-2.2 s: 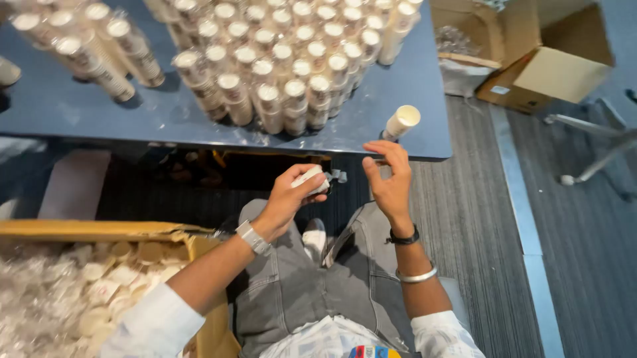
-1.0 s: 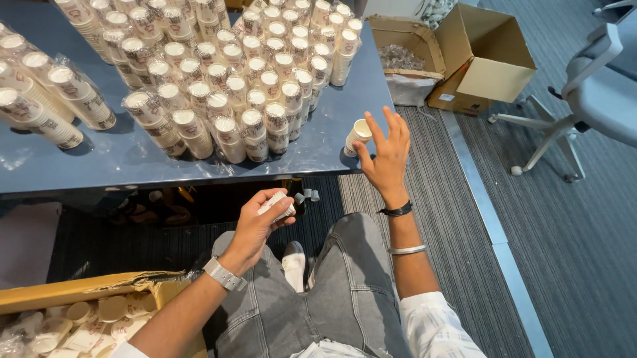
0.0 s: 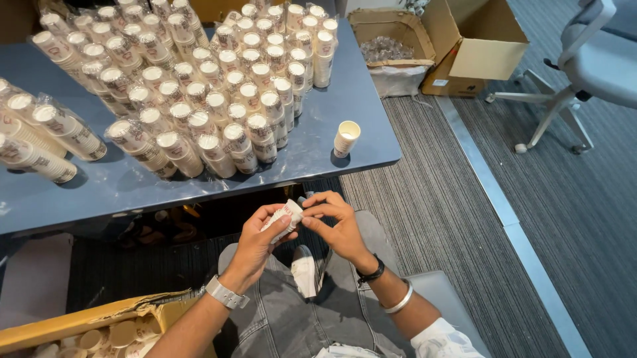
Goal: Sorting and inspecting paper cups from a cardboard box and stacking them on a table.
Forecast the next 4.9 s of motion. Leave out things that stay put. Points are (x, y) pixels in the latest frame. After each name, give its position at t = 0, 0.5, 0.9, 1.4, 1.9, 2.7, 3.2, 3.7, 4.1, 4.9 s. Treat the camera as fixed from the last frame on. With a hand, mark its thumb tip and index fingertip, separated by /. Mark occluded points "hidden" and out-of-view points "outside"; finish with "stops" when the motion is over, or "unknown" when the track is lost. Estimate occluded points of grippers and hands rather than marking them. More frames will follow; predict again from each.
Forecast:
bunch of nested white paper cups: (284, 218) (273, 216) (273, 218) (275, 219) (275, 220) (272, 219) (273, 220) (271, 218) (274, 212) (268, 217)
white paper cup: (294, 210) (367, 124) (350, 124) (346, 131) (346, 131) hidden hidden hidden hidden hidden
white paper cup: hidden hidden hidden hidden hidden hidden hidden hidden (308, 179) (344, 124)
left hand: (285, 217)/(288, 208) (280, 211)/(282, 204) (281, 212)/(283, 206) (281, 213)/(285, 208) (280, 214)/(283, 208) (279, 210)/(283, 208) (278, 210)/(285, 209) (274, 208)/(280, 205) (280, 203)/(282, 197) (270, 205)/(277, 203)
right hand: (305, 222)/(304, 215) (371, 137)/(374, 130) (359, 134)/(357, 127) (334, 152)/(343, 123) (293, 224)/(292, 221) (362, 130)/(359, 124) (332, 150)/(344, 120) (285, 225)/(285, 220) (321, 184)/(323, 179) (333, 144)/(342, 114)

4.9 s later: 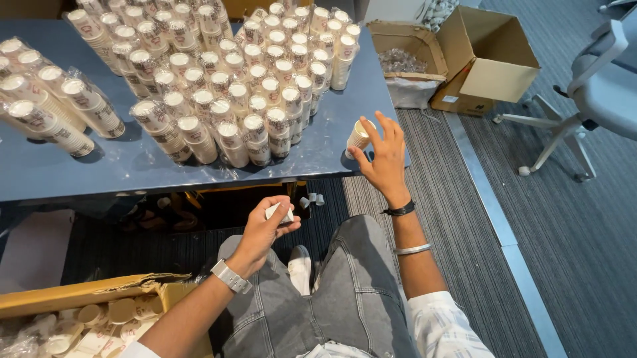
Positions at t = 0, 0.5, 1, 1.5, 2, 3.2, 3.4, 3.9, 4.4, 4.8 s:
white paper cup: hidden (286, 208) (372, 115) (359, 125) stops
left hand: (283, 201)/(289, 200) (275, 195)/(292, 200) (275, 196)/(289, 201) (276, 193)/(289, 197) (106, 257)/(106, 254) (116, 353)/(71, 348) outside/(89, 348) outside outside (119, 355)/(92, 352)
right hand: (351, 147)/(363, 119) (294, 221)/(295, 212) (376, 127)/(373, 118) (364, 144)/(374, 125) (302, 246)/(299, 233) (294, 250)/(294, 244) stops

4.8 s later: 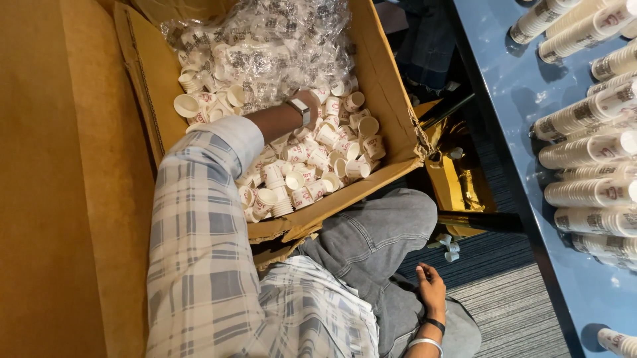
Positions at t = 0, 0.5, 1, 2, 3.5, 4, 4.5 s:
handful of white paper cups: hidden hidden hidden (330, 121) (538, 319) (519, 316) (514, 309)
white paper cup: hidden hidden hidden hidden (573, 349) (509, 343) outside
left hand: (321, 141)/(318, 117) (318, 126)/(311, 111) (324, 124)/(313, 121) (335, 127)/(338, 121) (541, 327)/(540, 334) (531, 329)/(534, 337) (531, 321)/(520, 325)
right hand: (418, 265)/(420, 262) (419, 265)/(421, 261) (417, 264)/(420, 260) (416, 267)/(419, 262) outside/(570, 351) (497, 351)/(493, 342) outside

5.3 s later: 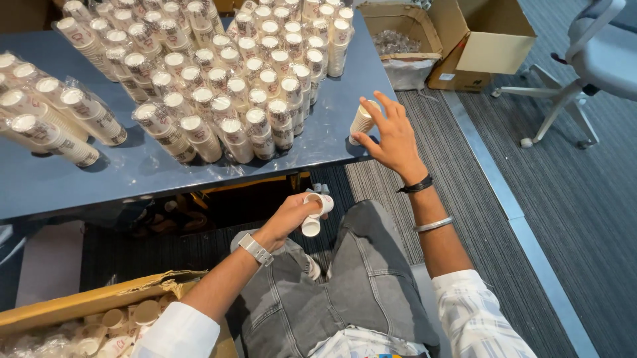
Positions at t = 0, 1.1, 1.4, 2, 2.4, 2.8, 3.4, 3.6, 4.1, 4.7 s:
handful of white paper cups: (316, 211) (313, 200) (310, 203) (306, 205) (303, 198) (308, 207) (299, 213) (301, 213) (305, 210) (311, 196)
white paper cup: hidden (323, 191) (377, 121) (366, 111) (366, 111) (366, 111) hidden hidden hidden hidden
white paper cup: hidden hidden hidden hidden hidden (312, 185) (367, 106) (365, 112) stops
left hand: (322, 203)/(328, 206) (329, 206)/(320, 190) (326, 202)/(315, 194) (322, 204)/(311, 197) (311, 185)/(314, 189) (309, 187)/(319, 191) (305, 185)/(311, 187) (305, 186)/(311, 186) (315, 198)/(313, 186) (322, 200)/(316, 188)
right hand: (354, 135)/(362, 99) (335, 203)/(331, 199) (382, 134)/(381, 128) (361, 130)/(372, 95) (349, 144)/(357, 116) (328, 185)/(326, 179) (374, 110)/(374, 102) (357, 124)/(366, 94) (322, 209)/(322, 185) (328, 206)/(323, 201)

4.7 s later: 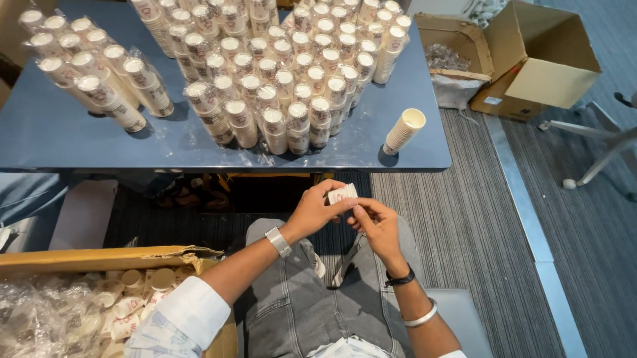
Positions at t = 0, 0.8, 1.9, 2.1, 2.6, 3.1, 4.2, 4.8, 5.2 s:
handful of white paper cups: (341, 195) (336, 193) (336, 186) (333, 185) (333, 188) hidden hidden hidden hidden
white paper cup: hidden (425, 125) (405, 119) (405, 119) (405, 119) hidden hidden hidden hidden
white paper cup: hidden hidden hidden hidden (379, 147) (408, 117) hidden hidden hidden
white paper cup: hidden hidden hidden hidden hidden (335, 187) (398, 110) stops
left hand: (352, 201)/(347, 189) (348, 193)/(343, 187) (335, 178)/(343, 179) (334, 178)/(342, 179) (336, 180)/(343, 176) (335, 178)/(343, 175) (333, 180)/(340, 181) (294, 222)/(295, 198) outside
right hand: (357, 207)/(351, 202) (429, 139)/(431, 129) (379, 163)/(389, 140) (349, 195)/(348, 184) (394, 153)/(394, 148) (416, 128)/(417, 113) (400, 120)/(408, 100) (321, 214)/(321, 205) (307, 254)/(307, 247)

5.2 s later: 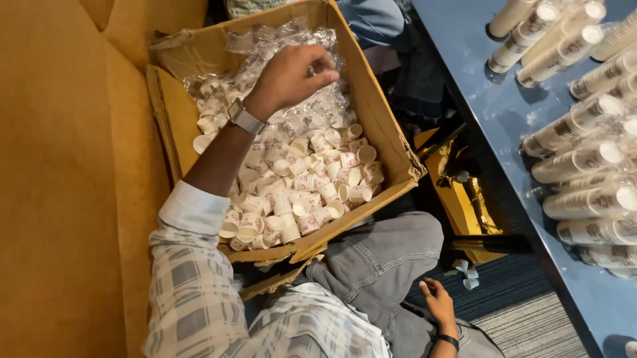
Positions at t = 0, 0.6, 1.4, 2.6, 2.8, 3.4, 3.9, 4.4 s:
clear plastic sleeve: hidden (331, 91) (564, 313) (542, 326) (541, 332) (561, 330) (559, 334) (562, 337)
left hand: (336, 77)/(328, 72) (326, 89)/(320, 92) (592, 296)/(576, 293) (602, 323)/(590, 323) (589, 315)/(592, 319) (590, 317)/(590, 304) (587, 323)/(586, 317) (586, 318)/(585, 309)
right hand: (420, 281)/(425, 277) (424, 285)/(430, 282) (551, 348)/(544, 341) (574, 323)/(581, 326) (578, 329)/(573, 328) (612, 345)/(608, 346) (597, 331)/(611, 331) (600, 346)/(617, 337)

